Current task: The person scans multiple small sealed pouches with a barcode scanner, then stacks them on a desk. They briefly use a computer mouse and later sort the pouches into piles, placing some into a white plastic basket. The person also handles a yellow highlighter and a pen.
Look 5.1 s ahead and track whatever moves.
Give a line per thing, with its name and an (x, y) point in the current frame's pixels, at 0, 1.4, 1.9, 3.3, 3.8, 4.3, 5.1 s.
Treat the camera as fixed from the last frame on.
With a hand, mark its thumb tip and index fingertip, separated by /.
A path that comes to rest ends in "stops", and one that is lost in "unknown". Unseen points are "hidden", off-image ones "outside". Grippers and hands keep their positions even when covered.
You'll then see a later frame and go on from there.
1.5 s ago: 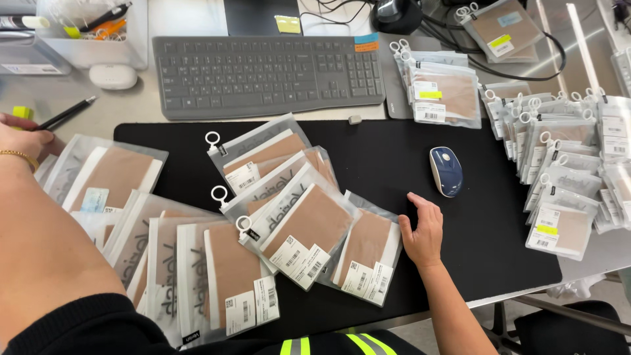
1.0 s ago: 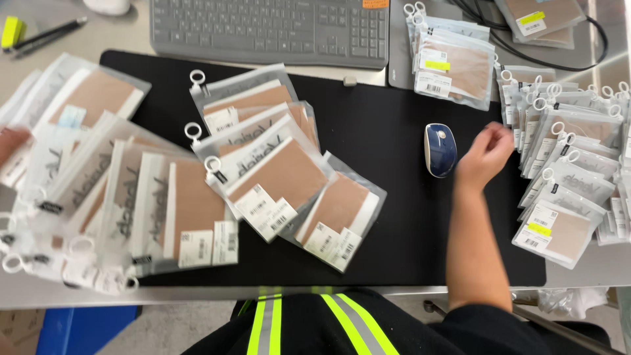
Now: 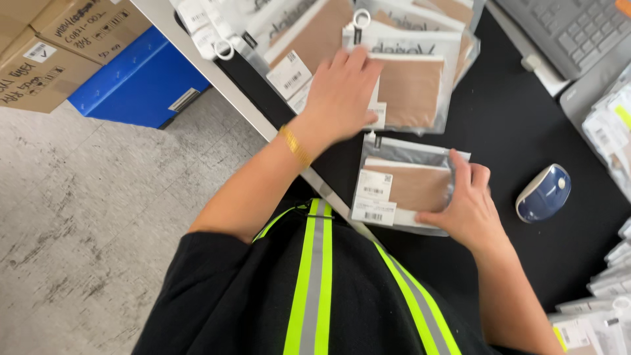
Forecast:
bunch of clear pouches with tan fabric: (406, 187) (397, 176) (421, 179) (367, 157) (363, 134) (365, 117) (384, 143)
clear pouch with tan fabric: outside outside (427, 30) hidden hidden hidden hidden
clear pouch with tan fabric: (424, 20) (435, 80) hidden hidden hidden hidden hidden
left hand: (376, 123)/(378, 67) (408, 99)/(397, 42) (408, 36)/outside (298, 62)/(275, 40) (319, 18)/outside (345, 88)/(342, 80) (358, 117)/(367, 97)
right hand: (419, 218)/(459, 149) (439, 192)/(437, 177) (475, 193)/(467, 184) (405, 135)/(407, 131) (397, 118)/(385, 110) (406, 109)/(378, 45) (413, 156)/(410, 129)

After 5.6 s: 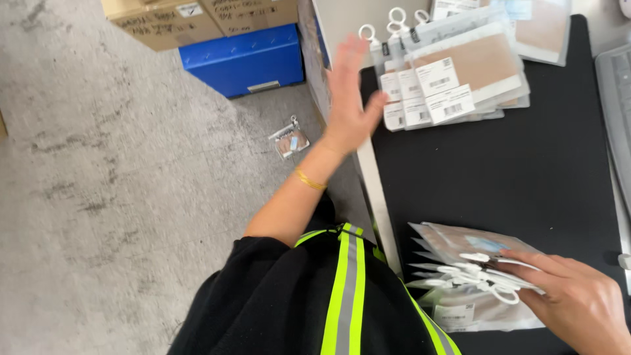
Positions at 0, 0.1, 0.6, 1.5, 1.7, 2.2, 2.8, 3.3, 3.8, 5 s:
bunch of clear pouches with tan fabric: (478, 276) (479, 275) (490, 254) (481, 242) (482, 240) (477, 240) (464, 218) (458, 243) (466, 222) (474, 216)
clear pouch with tan fabric and blue sticker: (537, 30) (537, 30) (537, 30) (537, 30) (534, 7) outside hidden hidden hidden hidden
clear pouch with tan fabric: hidden hidden hidden outside outside outside outside (543, 154) hidden hidden
left hand: (381, 97)/(354, 50) (310, 76)/(288, 42) (441, 93)/(422, 19) (498, 103)/(468, 67) (545, 11)/outside (586, 11)/(591, 3) (462, 14)/outside (531, 161)/(531, 162) (439, 95)/(436, 41) (425, 94)/(427, 49)
right hand: (521, 289)/(510, 264) (519, 277)/(514, 260) (535, 246)/(526, 234) (502, 254)/(505, 237) (500, 256)/(502, 237) (509, 257)/(502, 244) (490, 252)/(498, 218) (493, 259)/(487, 230) (498, 248)/(498, 213) (498, 252)/(495, 197)

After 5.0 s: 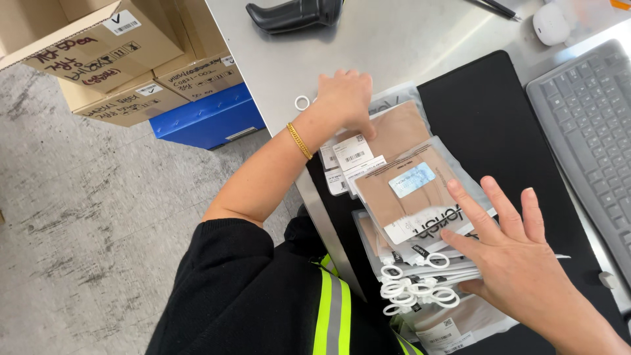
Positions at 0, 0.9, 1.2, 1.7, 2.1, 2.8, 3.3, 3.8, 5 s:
bunch of clear pouches with tan fabric: (434, 256) (428, 272) (427, 263) (427, 255) (396, 125) (494, 160) hidden hidden (364, 91)
clear pouch with tan fabric and blue sticker: (270, 181) (270, 181) (270, 181) (270, 181) (270, 181) (270, 181) (270, 181) (263, 187) (452, 229)
left hand: (369, 141)/(363, 98) (418, 179)/(421, 174) (427, 203)/(433, 194) (391, 184)/(414, 184) (308, 69)/(337, 63) (203, 203)/(198, 185) (220, 280)/(220, 269) (240, 312)/(240, 301) (425, 269)/(443, 248)
right hand: (463, 290)/(448, 236) (454, 285)/(446, 246) (458, 287)/(444, 250) (424, 317)/(473, 301) (414, 206)/(466, 167) (532, 238)/(547, 226) (258, 215)/(275, 191) (263, 187)/(273, 180) (495, 298)/(557, 291)

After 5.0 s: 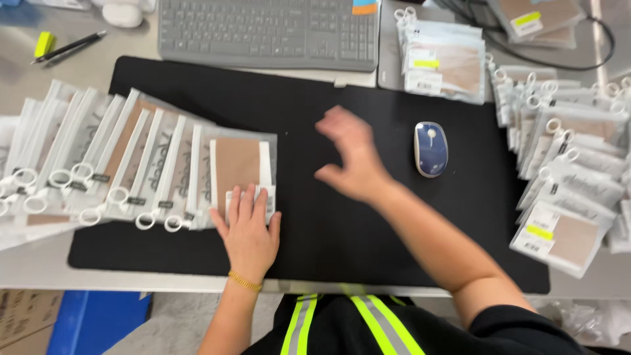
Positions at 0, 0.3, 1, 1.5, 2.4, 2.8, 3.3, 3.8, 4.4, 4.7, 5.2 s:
bunch of clear pouches with tan fabric: (148, 163) (118, 164) (118, 164) (118, 164) (118, 164) (118, 164) (118, 164) hidden hidden hidden hidden
small bunch of pouches with yellow tag: (444, 61) (440, 61) (450, 103) (450, 93) (257, 180) (238, 167) (257, 177) (290, 189) stops
large bunch of pouches with yellow tag: (560, 197) (560, 197) (560, 197) (560, 197) (560, 197) (560, 197) (560, 197) (540, 229) (574, 253) (561, 251) (572, 241)
left hand: (277, 212)/(264, 189) (314, 159)/(304, 124) (408, 81)/(416, 28) (428, 53)/(429, 13) (213, 181)/(205, 166) (288, 220)/(273, 181) (310, 217)/(280, 175) (503, 229)/(511, 176) (524, 180)/(525, 177) (556, 201)/(555, 178) (551, 177)/(549, 154)
right hand: (325, 171)/(326, 127) (443, 95)/(450, 28) (472, 116)/(475, 96) (475, 109)/(480, 95) (258, 152)/(231, 132) (264, 175)/(255, 140) (553, 133)/(555, 109) (546, 254)/(575, 194) (585, 256)/(600, 253) (578, 244)/(586, 243) (583, 227)/(591, 218)

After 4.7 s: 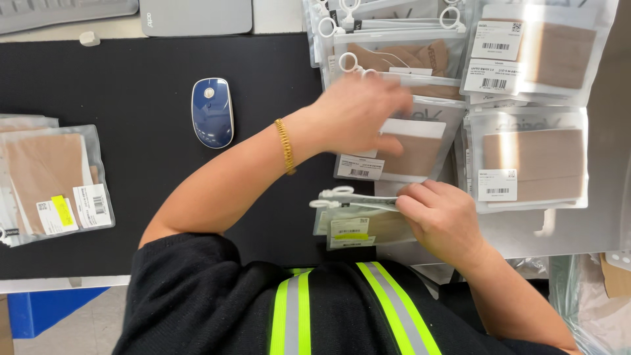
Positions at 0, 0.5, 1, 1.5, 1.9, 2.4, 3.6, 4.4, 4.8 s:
large bunch of pouches with yellow tag: (370, 219) (380, 205) (366, 218) (372, 212) (376, 202) (381, 197) (374, 187) (371, 178) (371, 178)
left hand: (388, 153)/(391, 123) (387, 121)/(387, 91) (369, 140)/(373, 99) (379, 149)/(381, 110) (386, 136)/(383, 102) (376, 138)/(378, 126) (370, 132)/(362, 119) (355, 140)/(371, 123) (358, 103)/(368, 80)
right hand: (404, 205)/(407, 205) (409, 184)/(411, 174) (410, 213)/(403, 205) (411, 211)/(408, 196) (410, 198)/(405, 182) (407, 200)/(409, 161) (399, 188)/(409, 125) (393, 182)/(392, 145) (394, 187)/(416, 106)

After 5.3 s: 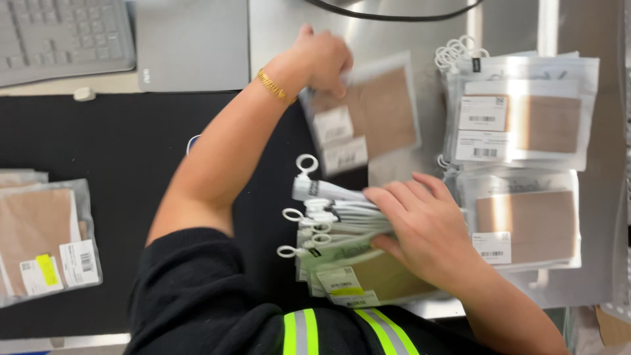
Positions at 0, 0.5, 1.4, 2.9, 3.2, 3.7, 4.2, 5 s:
large bunch of pouches with yellow tag: (360, 247) (356, 202) (344, 209) stops
bunch of clear pouches with white labels: (521, 219) (521, 219) (499, 208) (544, 215) (533, 229) (559, 238) (551, 235) (499, 247)
left hand: (336, 103)/(330, 78) (352, 313)/(419, 252) (434, 225)/(440, 189) (509, 249)/(459, 203) (524, 259)/(476, 209) (491, 217)/(466, 195) (493, 226)/(477, 206) (458, 250)/(407, 222)
right hand: (375, 238)/(368, 192) (444, 195)/(493, 147) (522, 210)/(548, 193) (591, 220)/(575, 188) (587, 231)/(567, 204) (603, 247)/(586, 214) (597, 242)/(585, 213) (556, 235)/(596, 190)

